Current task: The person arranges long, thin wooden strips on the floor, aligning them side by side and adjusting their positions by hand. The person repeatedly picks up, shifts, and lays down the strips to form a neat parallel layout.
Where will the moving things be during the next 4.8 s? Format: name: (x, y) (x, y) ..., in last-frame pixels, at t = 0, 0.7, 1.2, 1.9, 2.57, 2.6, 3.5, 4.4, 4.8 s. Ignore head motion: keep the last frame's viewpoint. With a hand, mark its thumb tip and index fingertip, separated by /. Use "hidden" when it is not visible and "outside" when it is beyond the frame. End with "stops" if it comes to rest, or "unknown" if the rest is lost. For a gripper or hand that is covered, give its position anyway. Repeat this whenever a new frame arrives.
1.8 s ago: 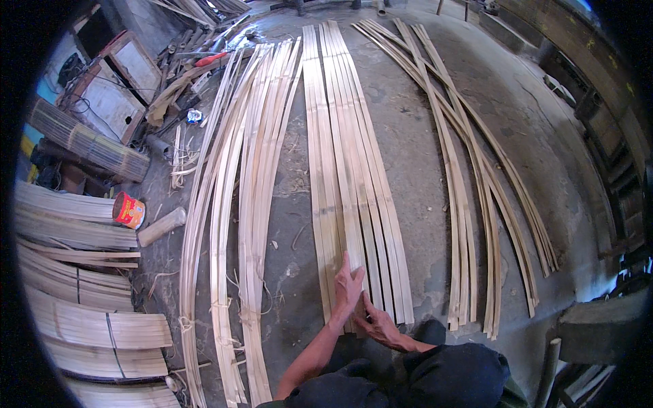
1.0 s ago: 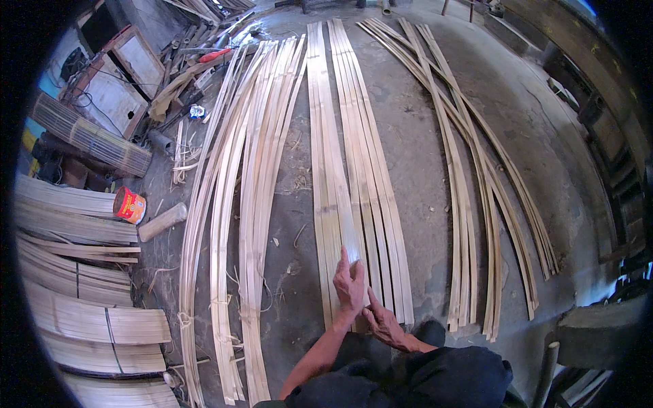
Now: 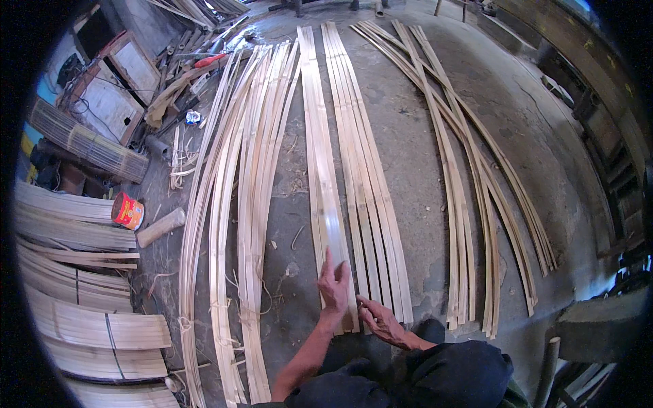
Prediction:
long thin bamboo strip: (324, 168) (367, 168) (374, 171) (383, 167) (391, 172) (390, 175) (392, 182) (393, 183) (394, 187)
left hand: (345, 265)/(327, 248) (383, 264)/(371, 250) (375, 277)/(371, 258) (396, 285)/(395, 263) (400, 284)/(400, 262) (399, 284)/(399, 262) (405, 285)/(402, 261) (400, 254)/(395, 228) (401, 254)/(397, 229)
right hand: (364, 310)/(359, 296) (388, 299)/(395, 282) (386, 302)/(394, 283) (404, 290)/(412, 273) (412, 291)/(418, 276) (411, 291)/(417, 276) (409, 296)/(417, 279) (417, 294)/(421, 281) (413, 297)/(416, 283)

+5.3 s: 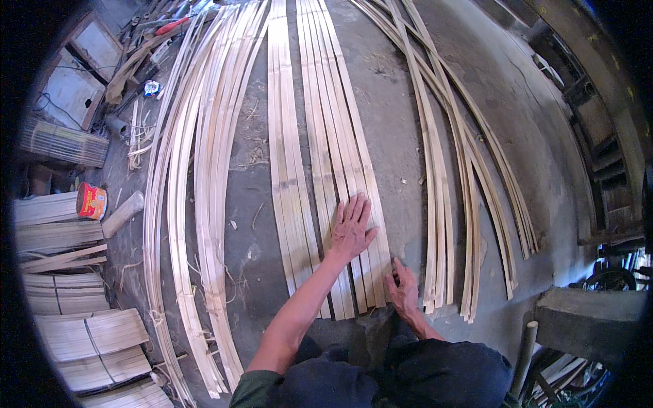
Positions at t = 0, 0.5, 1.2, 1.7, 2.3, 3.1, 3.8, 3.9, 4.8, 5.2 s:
long thin bamboo strip: (358, 128) (360, 128) (362, 129) (360, 130) (365, 140) stops
long thin bamboo strip: (296, 128) (296, 128) (296, 128) (296, 128) (295, 137) (302, 141) (329, 134) (349, 131) (378, 144) (376, 147)
left hand: (377, 229)/(367, 200) (375, 229)/(363, 200) (377, 227)/(372, 202) (370, 224)/(363, 202) (311, 255)/(296, 242) (323, 244)/(309, 229) (343, 236)/(335, 228) (356, 232)/(346, 224) (383, 269)/(386, 247) (382, 267)/(386, 246)
right hand: (388, 277)/(394, 261) (390, 274)/(395, 258) (386, 276)/(395, 258) (388, 273)/(395, 256) (325, 285)/(324, 269) (326, 282)/(326, 284) (346, 283)/(342, 279) (354, 281)/(350, 276) (397, 262)/(405, 245) (395, 261)/(399, 243)

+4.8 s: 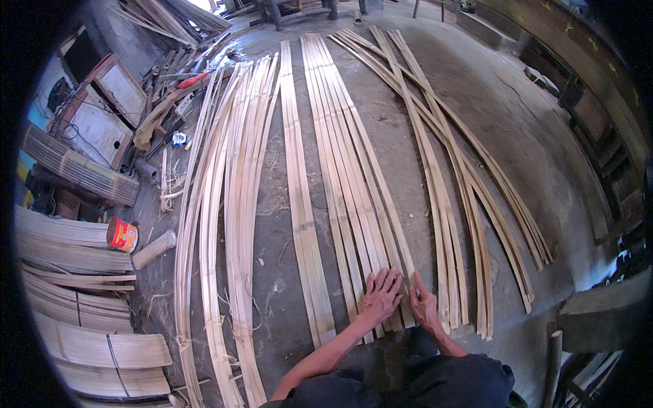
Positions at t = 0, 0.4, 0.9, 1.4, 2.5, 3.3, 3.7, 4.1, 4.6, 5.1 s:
long thin bamboo strip: (385, 184) (384, 187) (386, 203) (388, 200) (381, 178) (386, 186) stops
long thin bamboo strip: (305, 187) (305, 187) (305, 187) (305, 187) (305, 187) (310, 187) (372, 181) (391, 183) (391, 187) (386, 187)
left hand: (399, 297)/(401, 276) (398, 294)/(400, 275) (396, 296)/(399, 275) (393, 295)/(395, 276) (314, 297)/(294, 284) (315, 298)/(301, 284) (312, 297)/(297, 286) (309, 296)/(298, 285) (307, 293)/(299, 288) (308, 291)/(304, 291)
right hand: (412, 289)/(418, 273) (410, 288)/(413, 272) (408, 290)/(412, 272) (407, 291)/(412, 272) (398, 295)/(400, 281) (330, 305)/(335, 305) (393, 279)/(398, 266) (415, 275)/(419, 259) (412, 281)/(416, 266) (402, 286)/(405, 273)

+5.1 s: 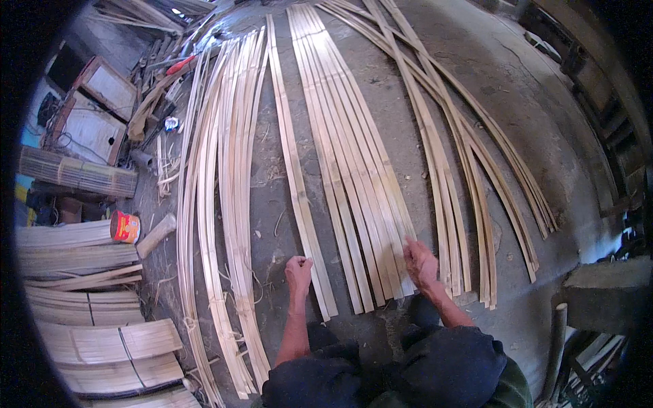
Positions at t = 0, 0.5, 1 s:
long thin bamboo strip: (297, 160) (303, 158) (382, 140)
right hand: (405, 252)/(407, 237) (332, 281)/(335, 277) (411, 239)/(418, 220)

